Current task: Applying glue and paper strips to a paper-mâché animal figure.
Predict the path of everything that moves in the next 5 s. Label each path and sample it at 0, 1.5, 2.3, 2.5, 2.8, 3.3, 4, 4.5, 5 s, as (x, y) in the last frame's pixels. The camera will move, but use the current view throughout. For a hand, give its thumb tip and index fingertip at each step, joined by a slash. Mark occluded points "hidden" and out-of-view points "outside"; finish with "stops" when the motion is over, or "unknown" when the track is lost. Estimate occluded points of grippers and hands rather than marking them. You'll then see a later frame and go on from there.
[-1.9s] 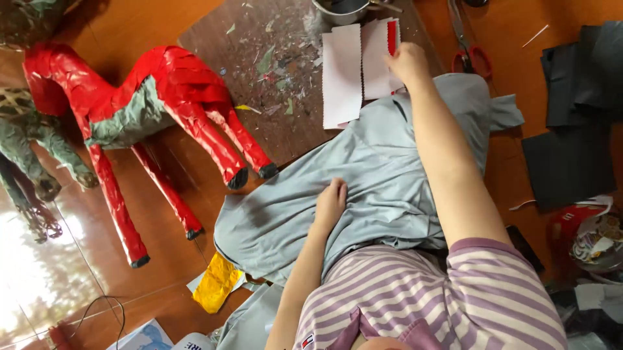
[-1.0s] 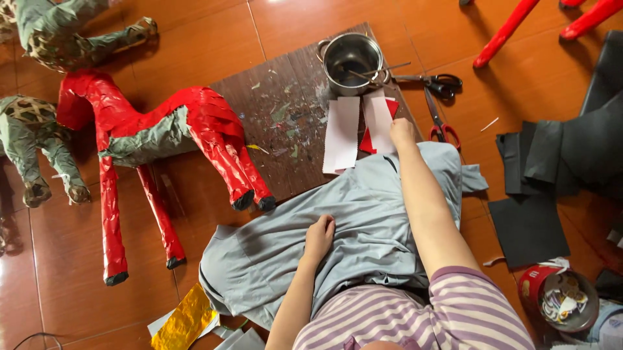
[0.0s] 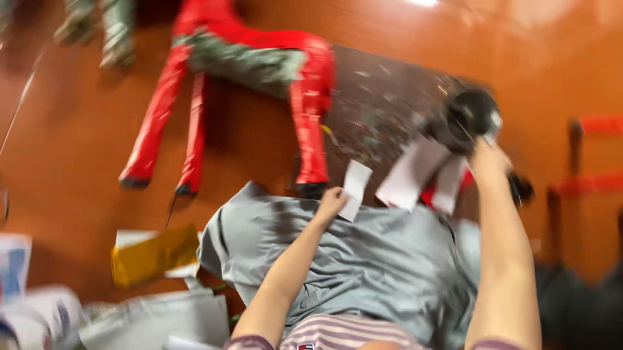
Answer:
red paper-mâché horse: (248, 51) (248, 51) (248, 51) (248, 51) (248, 51) (248, 51) (248, 51) (279, 40) (270, 17)
white-backed red paper strip: (354, 190) (358, 177) (355, 170) (354, 172) (351, 176) (353, 172) (358, 183) (377, 183) (366, 181)
thin glue brush: (479, 134) (378, 187) (403, 203) (384, 171) (386, 170) (367, 164) (479, 120) stops
left hand: (348, 193)/(349, 192) (353, 183)/(358, 185) (347, 181)/(356, 182) (346, 183)/(354, 184) (345, 186)/(353, 186) (346, 184)/(351, 184) (341, 179)/(348, 179) (315, 130)/(303, 95) (300, 134)/(279, 96)
right hand: (471, 152)/(476, 142) (393, 222)/(388, 206) (406, 242)/(403, 223) (384, 208)/(378, 188) (381, 205)/(380, 185) (373, 192)/(369, 176) (368, 204)/(372, 185) (380, 178)/(384, 177) (370, 175)/(371, 174)

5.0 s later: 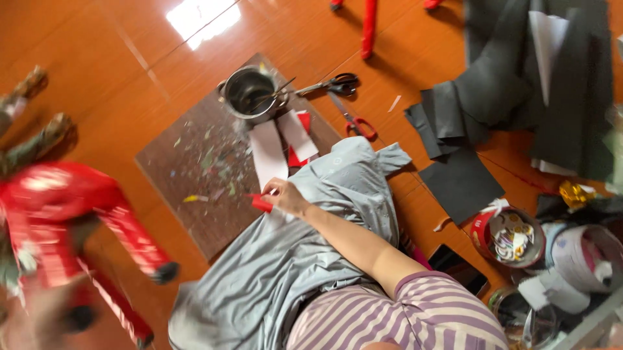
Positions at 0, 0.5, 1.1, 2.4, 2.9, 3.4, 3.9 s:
red paper-mâché horse: (54, 209) outside outside (30, 215) (29, 209) (37, 209) (42, 208)
white-backed red paper strip: (266, 205) (273, 188) (250, 230) (117, 201) (119, 201) (133, 194) (149, 182)
left hand: (177, 238)/(138, 231) (150, 261)/(117, 262) (128, 250)/(89, 247) (106, 204)/(49, 204) (98, 207)/(48, 208) (93, 211)/(50, 209) (95, 211)/(30, 232)
right hand: (263, 198)/(264, 196) (272, 182)/(274, 179) (267, 232)/(260, 232) (64, 185)/(60, 167) (73, 175)/(45, 155) (181, 211)/(173, 202) (183, 197)/(179, 189)

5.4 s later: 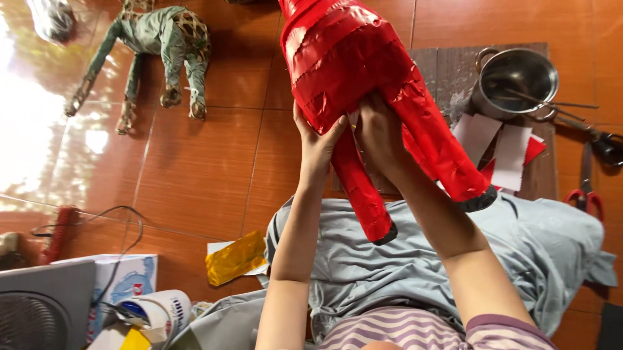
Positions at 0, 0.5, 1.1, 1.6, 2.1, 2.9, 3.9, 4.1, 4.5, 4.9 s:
red paper-mâché horse: (346, 60) (335, 59) (339, 58) (336, 61) (324, 63) (319, 70) (364, 65) (366, 65) (365, 74) (368, 65)
left hand: (344, 120)/(301, 94) (335, 121)/(295, 97) (338, 123)/(297, 99) (353, 123)/(329, 86) (343, 110)/(328, 77) (342, 141)/(295, 114) (368, 130)/(313, 88) (354, 128)/(312, 80) (354, 129)/(311, 77) (331, 130)/(334, 115)
right hand: (355, 112)/(353, 104) (356, 103)/(353, 98) (368, 104)/(367, 91) (396, 86)/(392, 76) (363, 92)/(349, 77) (393, 100)/(409, 31) (384, 123)/(426, 44) (385, 126)/(422, 47) (385, 128)/(421, 50) (404, 141)/(457, 76)

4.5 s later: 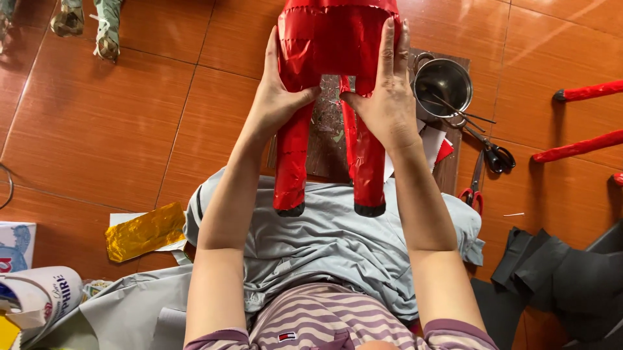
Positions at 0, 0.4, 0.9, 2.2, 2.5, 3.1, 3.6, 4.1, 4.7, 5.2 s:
red paper-mâché horse: (336, 34) (337, 27) (346, 25) (337, 69) (336, 89) (355, 87) (365, 69) (354, 48) (355, 54) (354, 47)
left hand: (316, 91)/(276, 23) (287, 91)/(289, 75) (301, 100)/(307, 91) (261, 135)/(242, 118) (260, 134)/(244, 120) (264, 133)/(246, 120) (259, 143)/(245, 123) (265, 134)/(251, 121) (266, 135)/(243, 118) (268, 98)/(249, 77)
right hand: (344, 97)/(395, 22) (364, 112)/(417, 57) (402, 135)/(395, 97) (360, 130)/(368, 118) (360, 129)/(364, 119) (366, 137)/(377, 123) (288, 121)/(285, 112) (263, 96)/(265, 80) (269, 95)/(269, 91) (271, 93)/(270, 91)

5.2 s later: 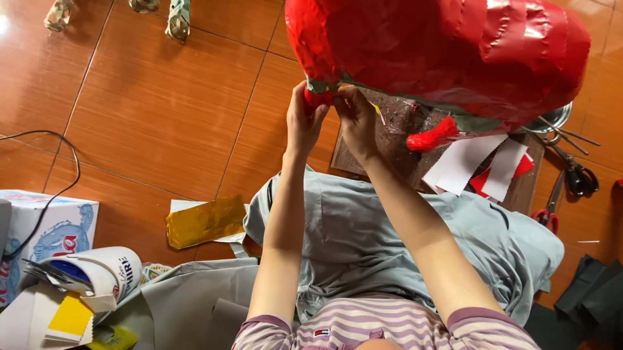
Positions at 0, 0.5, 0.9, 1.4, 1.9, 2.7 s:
red paper-mâché horse: (433, 56) (436, 56) (407, 36) (413, 59) (444, 63) (430, 72)
left hand: (327, 102)/(310, 78) (326, 93)/(310, 84) (310, 101)/(291, 74) (325, 121)/(289, 75) (294, 137)/(271, 126) (305, 147)/(288, 126)
right hand: (333, 98)/(332, 96) (334, 111)/(331, 96) (305, 114)/(303, 87) (325, 96)/(304, 85) (310, 99)/(322, 64) (344, 118)/(347, 99)

